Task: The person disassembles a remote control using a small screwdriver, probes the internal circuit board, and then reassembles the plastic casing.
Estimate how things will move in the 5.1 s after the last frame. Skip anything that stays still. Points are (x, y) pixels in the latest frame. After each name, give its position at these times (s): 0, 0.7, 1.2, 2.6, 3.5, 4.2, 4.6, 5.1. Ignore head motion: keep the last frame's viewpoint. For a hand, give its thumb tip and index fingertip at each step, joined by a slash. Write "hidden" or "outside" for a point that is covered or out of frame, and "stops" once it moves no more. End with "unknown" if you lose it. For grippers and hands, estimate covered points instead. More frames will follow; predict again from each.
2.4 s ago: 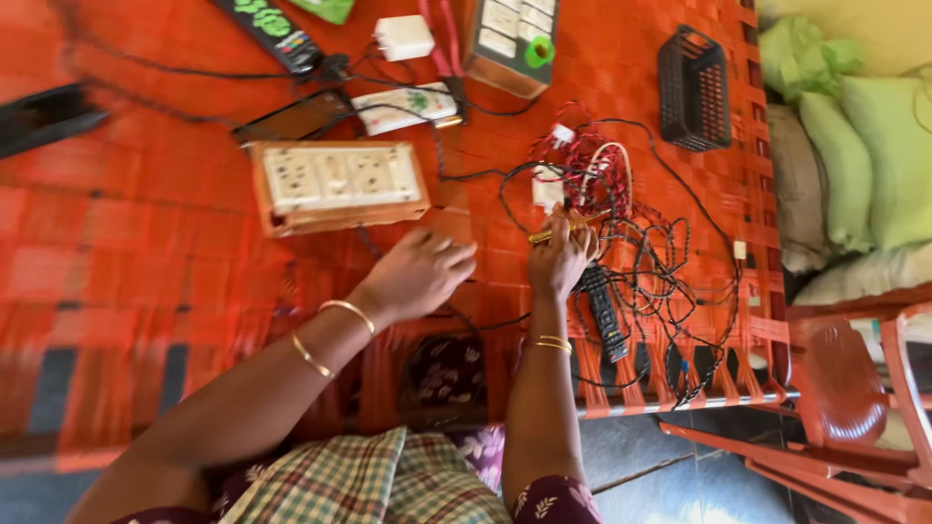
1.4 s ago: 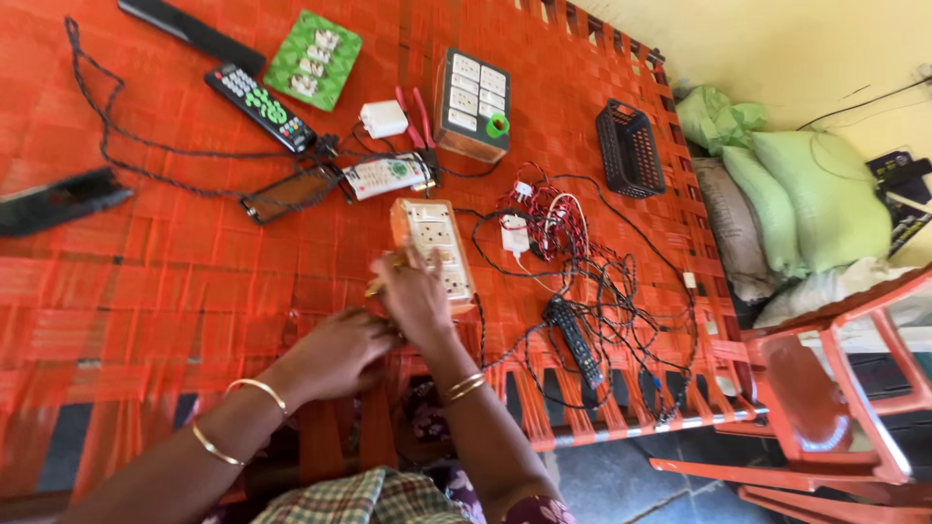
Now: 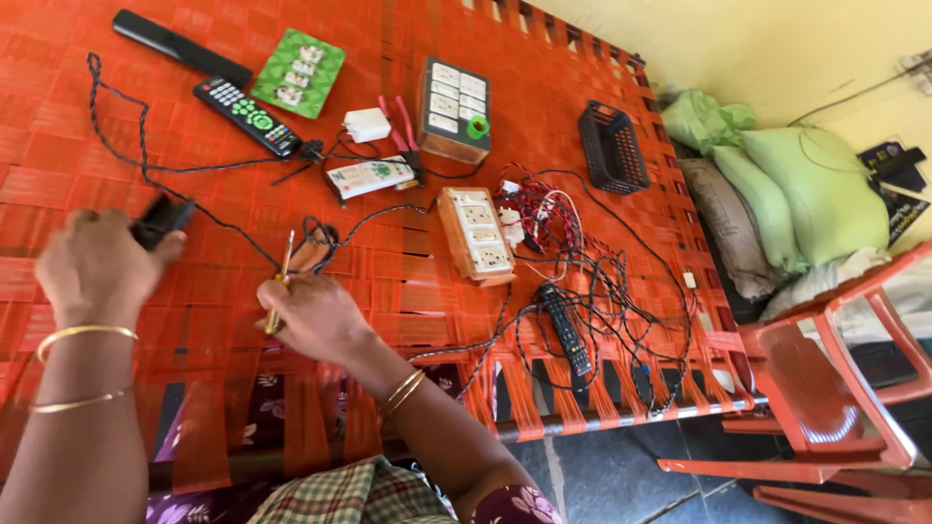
yellow-handled screwdriver: (280, 288) (339, 277) (425, 248) (393, 249) (400, 243) (392, 249) (381, 255) (385, 264)
remote front half with circuit board: (309, 255) (361, 259) (367, 252) (351, 240) (312, 248) (274, 237) (286, 238) (281, 252)
black remote back casing: (157, 224) (285, 223) (275, 209) (274, 210) (368, 268) (364, 278) (354, 277) (352, 273)
left hand: (180, 241)/(120, 242) (259, 205)/(303, 210) (249, 203)/(290, 196) (254, 195)/(284, 205) (289, 208)/(313, 207) (264, 207)/(262, 204) (286, 214)/(276, 206) (272, 222)/(266, 210)
right hand: (260, 323)/(275, 304) (330, 304)/(334, 288) (389, 249)/(405, 243) (353, 260)/(381, 252) (352, 260)/(385, 233) (357, 279)/(376, 241) (346, 298)/(362, 251) (348, 293)/(370, 257)

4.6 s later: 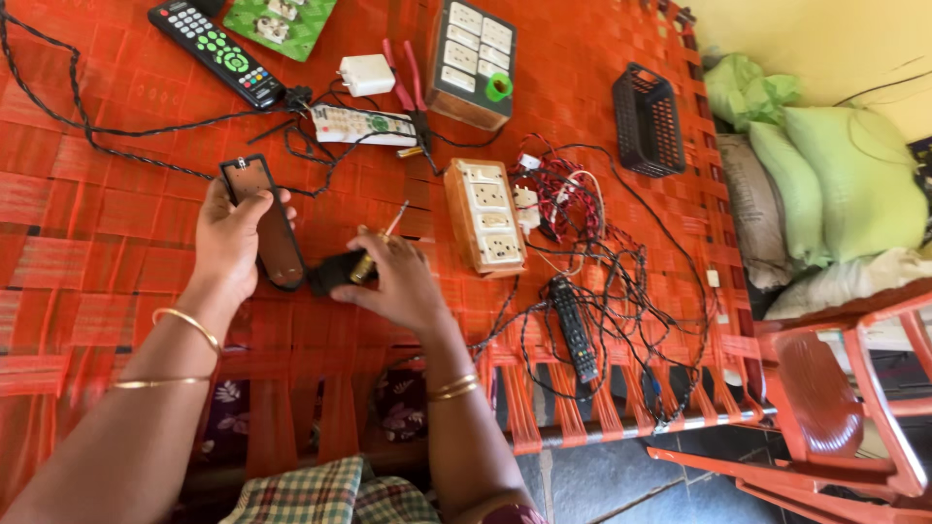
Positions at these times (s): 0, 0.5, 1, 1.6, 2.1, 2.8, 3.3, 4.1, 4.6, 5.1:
yellow-handled screwdriver: (377, 247) (381, 258) (376, 331) (350, 345) (340, 347) (342, 355) (374, 260) (367, 258) (351, 272) (343, 276)
remote front half with circuit board: (265, 221) (259, 238) (248, 244) (255, 258) (258, 283) (255, 278) (245, 267) (273, 264) (276, 255) (269, 246)
black remote back casing: (344, 271) (342, 263) (347, 265) (347, 265) (347, 265) (347, 265) (336, 260) (322, 234) (316, 241) (301, 246)
left hand: (266, 192)/(255, 181) (248, 202)/(242, 186) (236, 211)/(230, 200) (246, 223)/(247, 215) (271, 247)/(271, 238) (279, 250)/(263, 233) (262, 235)/(252, 223) (246, 222)/(285, 216) (221, 229)/(283, 215) (242, 257)/(288, 213)
right hand: (334, 296)/(355, 240) (337, 290)/(363, 249) (333, 370)/(366, 311) (321, 371)/(334, 327) (303, 378)/(323, 351) (318, 369)/(324, 335) (345, 281)/(368, 256) (339, 239)/(337, 223) (306, 277)/(334, 236) (292, 294)/(320, 249)

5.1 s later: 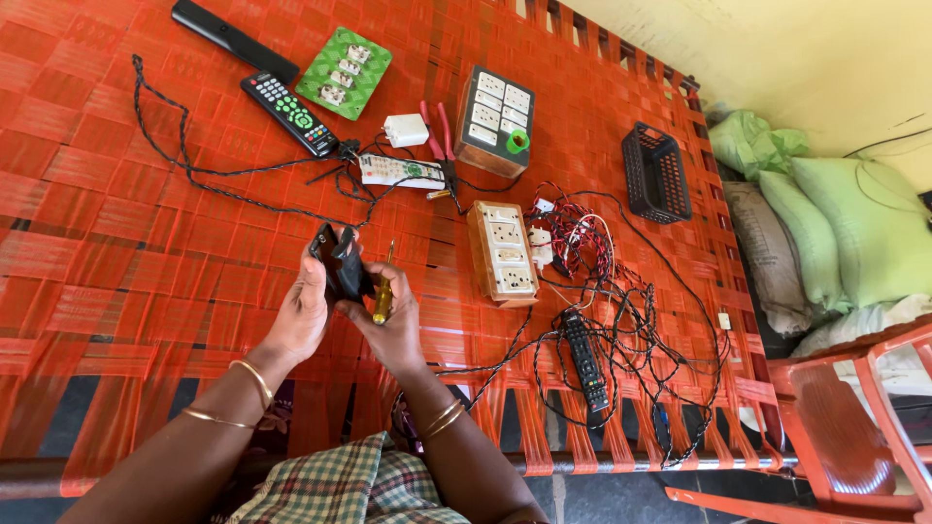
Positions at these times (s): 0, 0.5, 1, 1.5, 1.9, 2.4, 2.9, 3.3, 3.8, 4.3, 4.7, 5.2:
yellow-handled screwdriver: (384, 291) (383, 291) (382, 292) (378, 293) (379, 293) (380, 298) (374, 300) (374, 302) (374, 303) (408, 303) (398, 315) (393, 322)
remote front half with circuit board: (326, 261) (334, 264) (336, 266) (339, 273) (319, 271) (312, 273) (309, 275) (310, 276) (310, 279) (344, 296) (358, 319) (352, 319)
black remote back casing: (348, 266) (347, 267) (346, 268) (342, 270) (321, 268) (312, 270) (308, 272) (309, 275) (309, 277) (345, 290) (357, 314) (352, 315)
left hand: (306, 267)/(342, 235) (314, 267)/(349, 235) (316, 269)/(352, 238) (301, 264)/(352, 239) (321, 257)/(335, 237) (305, 250)/(322, 229) (310, 255)/(326, 234) (308, 257)/(329, 240) (311, 258)/(329, 244) (359, 307)/(367, 289) (370, 335)/(374, 315) (364, 328)/(368, 316)
right hand: (340, 305)/(366, 267) (339, 306)/(366, 267) (338, 308)/(366, 269) (331, 313)/(368, 273) (338, 308)/(367, 275) (351, 297)/(363, 288) (340, 305)/(356, 293) (341, 307)/(358, 294) (341, 308)/(356, 297) (367, 310)/(395, 287) (353, 334)/(386, 307) (346, 329)/(377, 311)

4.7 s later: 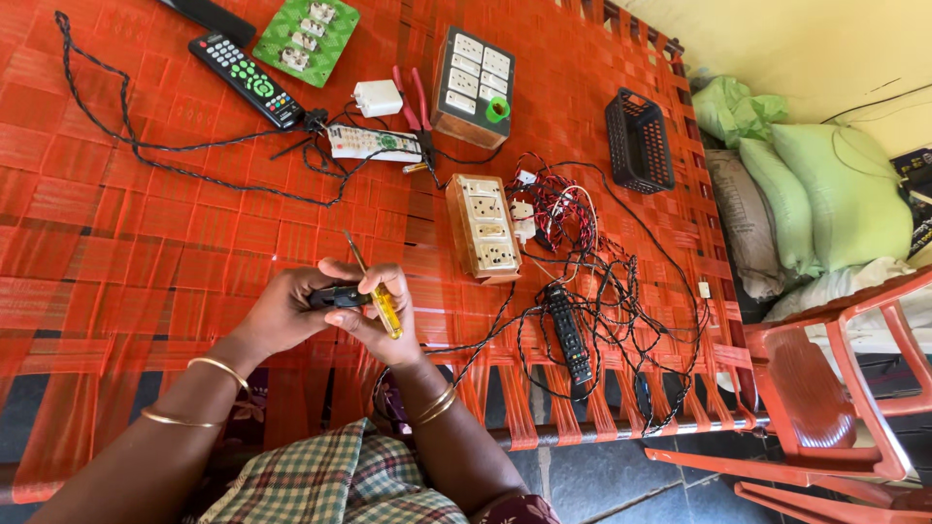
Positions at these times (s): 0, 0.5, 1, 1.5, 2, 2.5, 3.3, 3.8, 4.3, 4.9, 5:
yellow-handled screwdriver: (379, 295) (374, 302) (361, 281) (355, 286) (319, 315) (312, 323) (347, 300) (356, 296) (362, 290) (365, 294) (371, 300)
remote front half with circuit board: (336, 300) (331, 301) (262, 245) (274, 261) (261, 264) (264, 263) (248, 248) (262, 249) (270, 251) (261, 241) (254, 240)
black remote back casing: (336, 294) (331, 295) (262, 243) (274, 260) (264, 260) (267, 260) (252, 246) (262, 246) (269, 248) (261, 238) (253, 237)
left hand: (350, 316)/(353, 295) (344, 309)/(348, 297) (224, 218)/(279, 210) (267, 231)/(286, 225) (250, 221)/(269, 235) (267, 232)/(277, 245) (247, 223)/(265, 221) (256, 236)/(291, 208) (267, 245)/(313, 201) (254, 232)/(280, 193) (248, 229)/(282, 185)
right hand: (332, 317)/(365, 288) (324, 312)/(356, 292) (342, 266)/(340, 262) (327, 275)/(336, 274) (278, 324)/(306, 300) (287, 313)/(306, 305) (327, 284)/(341, 277) (344, 280)/(348, 273) (348, 273)/(352, 265) (339, 272)/(342, 254) (343, 271)/(342, 261)

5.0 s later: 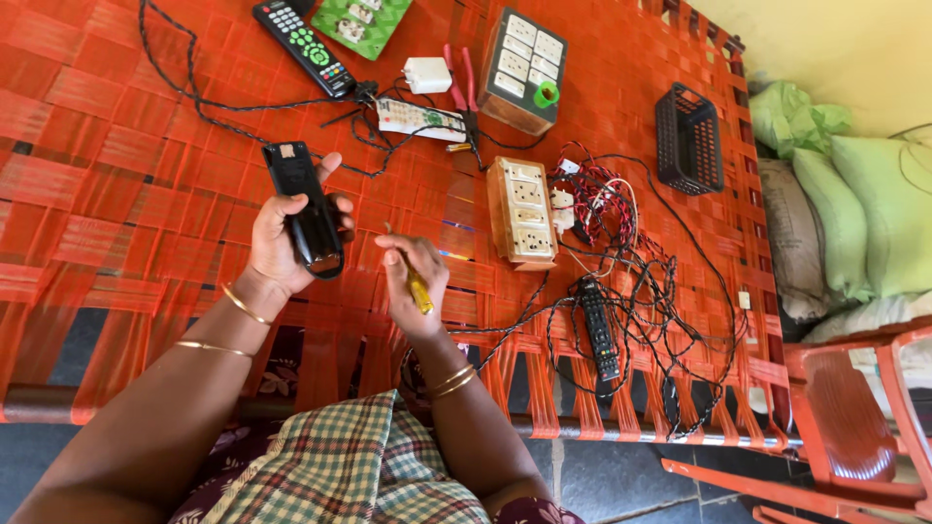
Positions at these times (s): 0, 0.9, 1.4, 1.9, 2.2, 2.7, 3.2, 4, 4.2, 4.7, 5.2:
yellow-handled screwdriver: (412, 279) (404, 270) (404, 273) (413, 275) (431, 260) (424, 273) (425, 279) (427, 282) (427, 282) (449, 251) (430, 252)
remote front half with circuit board: (304, 210) (301, 209) (327, 208) (338, 217) (377, 241) (376, 250) (376, 261) (380, 265) (381, 265) (385, 257) (380, 249)
black remote back casing: (304, 207) (301, 207) (335, 206) (350, 212) (388, 231) (378, 243) (378, 254) (382, 258) (383, 258) hidden hidden
left hand: (301, 198)/(335, 158) (302, 196)/(330, 162) (345, 236)/(345, 193) (357, 236)/(336, 194) (380, 256)/(366, 216) (370, 257)/(371, 225) (365, 268)/(365, 240) (378, 272)/(376, 248) (380, 274)/(376, 251) (385, 263)/(384, 233) (369, 246)/(376, 234)
right hand: (387, 249)/(387, 238) (381, 252)/(399, 242) (387, 275)/(392, 237) (389, 272)/(392, 246) (389, 252)/(420, 237) (384, 263)/(417, 255) (379, 277)/(414, 265) (385, 274)/(417, 268) (385, 274)/(415, 269) (427, 240)/(447, 231) (401, 248)/(419, 229)

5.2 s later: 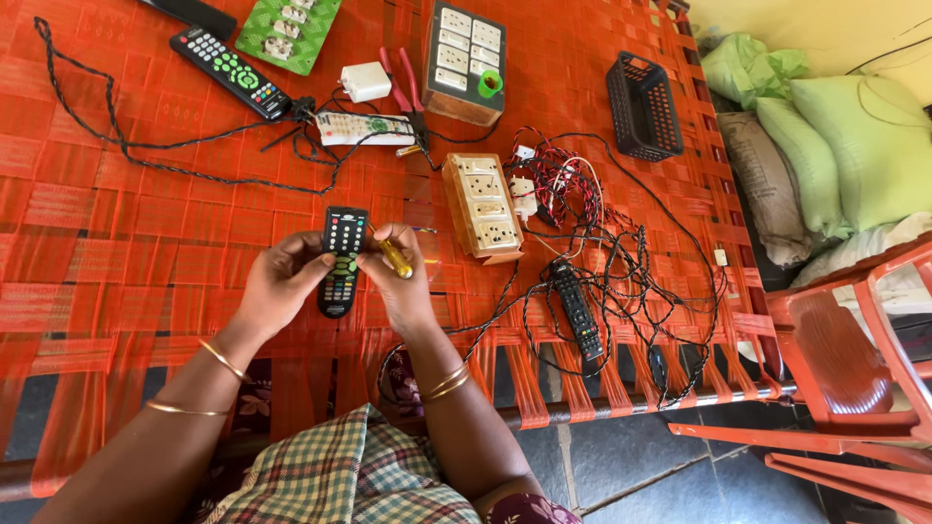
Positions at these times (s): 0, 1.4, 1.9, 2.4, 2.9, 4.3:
remote front half with circuit board: (341, 261) (341, 255) (345, 253) (352, 221) (346, 214) (325, 233)

